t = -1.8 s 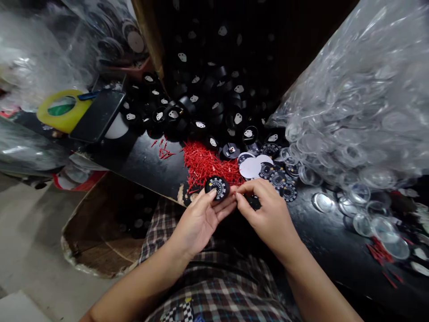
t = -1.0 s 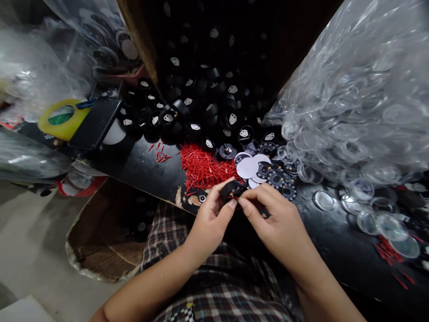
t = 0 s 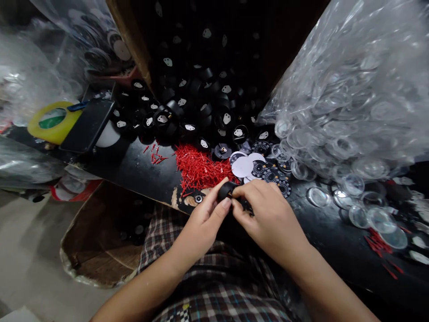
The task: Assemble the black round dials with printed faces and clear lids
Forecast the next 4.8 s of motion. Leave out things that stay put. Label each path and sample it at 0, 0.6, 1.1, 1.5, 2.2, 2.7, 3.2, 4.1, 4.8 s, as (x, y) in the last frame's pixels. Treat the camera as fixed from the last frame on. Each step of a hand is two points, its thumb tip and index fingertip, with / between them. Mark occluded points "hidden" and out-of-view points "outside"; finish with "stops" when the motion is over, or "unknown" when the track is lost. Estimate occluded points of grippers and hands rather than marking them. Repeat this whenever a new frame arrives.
black round dial with printed face: (227, 191) (233, 189) (239, 194) (238, 191) (243, 205) hidden hidden hidden hidden
black round dial casing: (204, 144) (204, 144) (204, 144) (204, 144) (204, 144) (204, 144) (201, 144) (215, 179) (233, 186)
printed dial face: hidden hidden hidden hidden hidden hidden hidden (239, 180) (237, 190)
clear round lid: hidden (315, 158) (257, 179) (250, 185) (243, 200) hidden hidden hidden hidden
left hand: (229, 199)/(229, 181) (228, 193)/(231, 178) (230, 187)/(241, 186) (229, 187)/(241, 186) (252, 215)/(252, 190) (148, 208)/(148, 194) (207, 148)/(198, 131) (215, 171)/(219, 171) (231, 186)/(236, 173)
right hand: (235, 198)/(231, 200) (307, 160)/(308, 149) (269, 181)/(260, 169) (261, 186)/(252, 175) (252, 181)/(247, 201) (217, 192)/(218, 205) (235, 196)/(233, 208) (243, 189)/(237, 180) (242, 182)/(246, 182)

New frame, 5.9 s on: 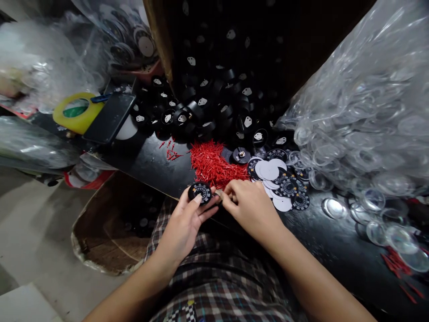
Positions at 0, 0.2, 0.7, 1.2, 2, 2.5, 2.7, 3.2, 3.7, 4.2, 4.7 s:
black round dial casing: (200, 193) (216, 192) (227, 187) (238, 193) (240, 194) (255, 201) (254, 199) (253, 194) (260, 204) (227, 213) hidden
printed dial face: (200, 192) (216, 191) (228, 187) (241, 197) (243, 196) (258, 202) (257, 200) (254, 194) hidden hidden hidden
clear round lid: hidden hidden hidden hidden hidden (328, 179) (302, 183) (276, 190) (262, 199) hidden hidden
red dial needle: hidden (230, 195) (239, 198) (242, 199) (253, 201) (259, 202) (257, 200) (254, 194) hidden hidden hidden
left hand: (203, 194)/(206, 186) (215, 192)/(221, 189) (230, 193)/(225, 175) (242, 202)/(241, 189) (239, 195)/(240, 182) (251, 197)/(254, 187) (251, 195)/(256, 187) (246, 190)/(255, 189) (267, 210)/(264, 186) (229, 220)/(230, 200) (239, 164)/(235, 154)
right hand: (225, 192)/(227, 197) (235, 197)/(234, 199) (246, 200)/(244, 206) (248, 201)/(249, 211) (251, 197)/(248, 203) (328, 180)/(323, 172) (325, 183)/(312, 175) (294, 188)/(282, 177) (273, 189)/(262, 192) (240, 192)/(236, 206) (238, 206)/(235, 216)

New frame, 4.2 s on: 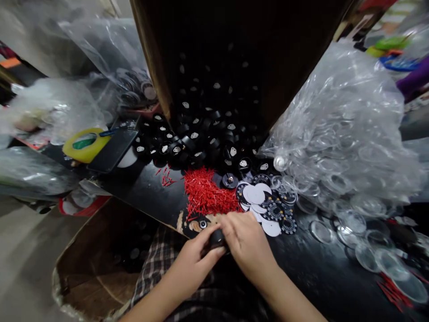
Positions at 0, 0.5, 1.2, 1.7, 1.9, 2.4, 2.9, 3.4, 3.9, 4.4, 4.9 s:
black round dial casing: (229, 181) (228, 181) (229, 193) (214, 196) (213, 203) (220, 208) (235, 216) (239, 222) (224, 246) (197, 223) (210, 212)
printed dial face: hidden hidden hidden (260, 193) (268, 198) (240, 213) (240, 218) (242, 226) (226, 249) (197, 223) (210, 212)
left hand: (218, 247)/(221, 225) (227, 189)/(224, 180) (220, 190)/(230, 186) (211, 193)/(216, 186) (207, 197)/(220, 196) (210, 200)/(226, 199) (231, 214)/(236, 203) (241, 228)/(243, 211) (225, 251)/(233, 234) (197, 222)/(201, 213) (212, 213)/(213, 200)
right hand: (227, 218)/(225, 232) (225, 232)/(223, 243) (243, 208)/(237, 190) (253, 196)/(256, 183) (257, 197)/(263, 183) (244, 222)/(240, 220) (249, 215)/(242, 206) (245, 219)/(252, 219) (235, 249)/(231, 237) (219, 215)/(222, 218) (236, 223)/(237, 227)

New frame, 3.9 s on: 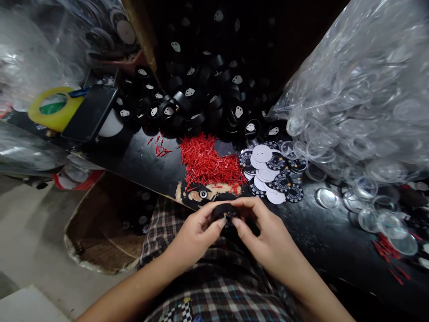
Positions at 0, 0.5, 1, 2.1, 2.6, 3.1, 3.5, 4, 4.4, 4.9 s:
black round dial casing: (225, 216) (193, 195) (210, 183) (230, 188) (243, 185) (244, 185) (242, 190) (249, 192) (241, 181) (246, 192)
printed dial face: (227, 219) (196, 194) (210, 183) (231, 190) (237, 187) (238, 189) (238, 191) (245, 193) (238, 181) (244, 192)
clear round lid: hidden hidden hidden hidden hidden hidden hidden (316, 142) (265, 180) (245, 190)
red dial needle: hidden hidden (235, 189) (233, 194) (235, 193) (237, 192) (238, 191) (245, 193) (238, 180) hidden
left hand: (226, 221)/(234, 204) (195, 193)/(199, 185) (212, 184)/(213, 171) (233, 194)/(235, 179) (234, 186)/(233, 180) (236, 186)/(238, 183) (237, 189)/(238, 182) (236, 186)/(245, 182) (224, 174)/(245, 174) (249, 195)/(250, 177)
right hand: (236, 218)/(232, 208) (220, 186)/(222, 189) (239, 193)/(239, 197) (241, 198)/(239, 202) (246, 187)/(241, 192) (244, 189)/(240, 189) (301, 156)/(295, 145) (313, 148)/(319, 131) (271, 178)/(263, 168) (256, 181)/(244, 178)

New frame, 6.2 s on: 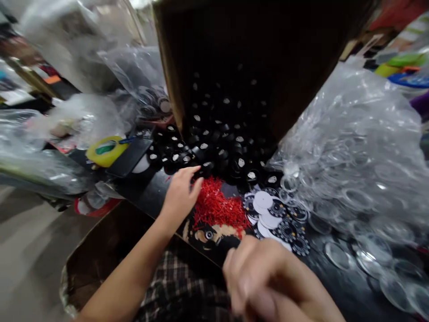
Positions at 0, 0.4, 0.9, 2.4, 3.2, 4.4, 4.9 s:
black round dial casing: (206, 168) (203, 164) (226, 222) (241, 229) (197, 219) (227, 228) (240, 226)
printed dial face: hidden hidden hidden (245, 232) (198, 219) (228, 229) (243, 228)
left hand: (203, 182)/(204, 171) (204, 170)/(204, 163) (222, 215)/(227, 205) (240, 230)/(242, 216) (200, 223)/(201, 213) (228, 231)/(225, 212) (243, 236)/(242, 224)

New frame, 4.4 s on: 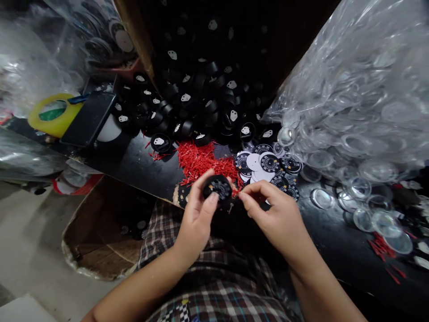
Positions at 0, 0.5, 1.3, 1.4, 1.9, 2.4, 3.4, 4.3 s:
black round dial casing: (217, 190) (231, 186) (232, 187) (232, 187) (237, 188) (242, 185) (250, 202) hidden
printed dial face: (218, 191) (235, 188) (237, 189) (237, 189) (239, 189) (242, 184) hidden hidden
clear round lid: hidden hidden hidden hidden (298, 153) (243, 182) (250, 197) hidden
left hand: (218, 193)/(215, 174) (234, 195)/(233, 184) (234, 195)/(234, 175) (233, 193)/(234, 176) (232, 188)/(236, 174) (234, 178)/(246, 179) (253, 208)/(256, 186) (159, 147)/(153, 140)
right hand: (241, 194)/(241, 201) (240, 194)/(240, 202) (241, 194)/(237, 195) (241, 193)/(237, 197) (295, 157)/(297, 149) (250, 200)/(243, 183) (260, 177)/(255, 195) (220, 207)/(220, 218)

